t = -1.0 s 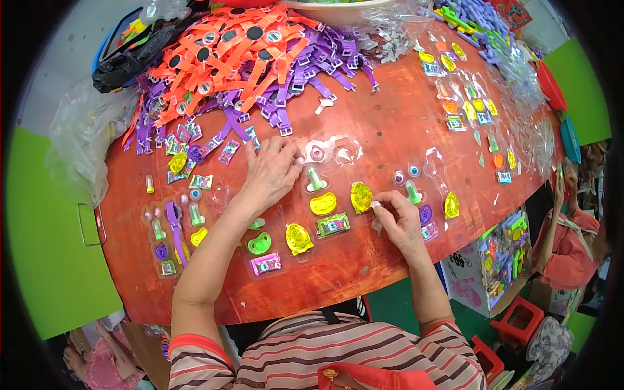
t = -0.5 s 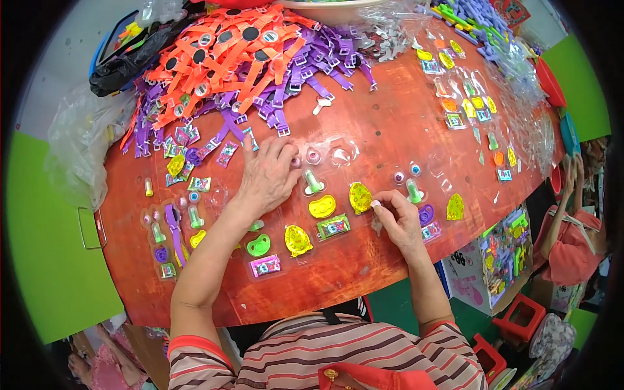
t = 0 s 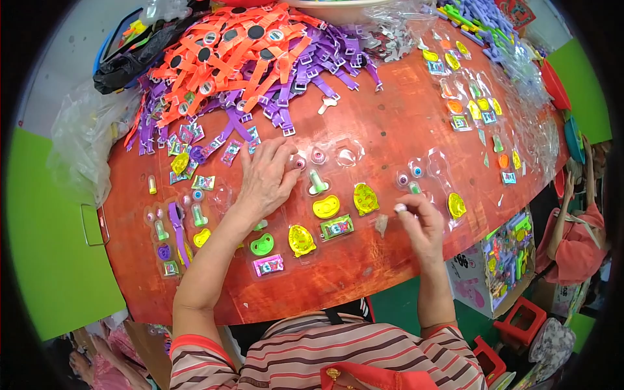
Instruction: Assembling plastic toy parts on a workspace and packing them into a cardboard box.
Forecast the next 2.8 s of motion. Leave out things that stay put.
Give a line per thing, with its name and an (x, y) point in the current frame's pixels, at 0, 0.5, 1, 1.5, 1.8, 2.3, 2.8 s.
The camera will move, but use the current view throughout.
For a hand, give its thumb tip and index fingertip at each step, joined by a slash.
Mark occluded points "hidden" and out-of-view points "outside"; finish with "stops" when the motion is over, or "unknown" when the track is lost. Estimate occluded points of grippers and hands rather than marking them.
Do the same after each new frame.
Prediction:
small pink-white toy eyeball: (400, 208) (450, 194) (446, 195) (447, 197) (447, 195) (449, 178) hidden
left hand: (296, 171)/(293, 151) (285, 174)/(287, 159) (296, 172)/(300, 159) (296, 175)/(291, 153) (297, 166)/(292, 151) (291, 157)/(291, 144) (282, 177)/(285, 160)
right hand: (402, 210)/(400, 202) (451, 195)/(451, 191) (448, 197)/(447, 193) (449, 198)/(447, 194) (449, 196)/(448, 192) (453, 177)/(452, 175) (444, 125)/(448, 123)

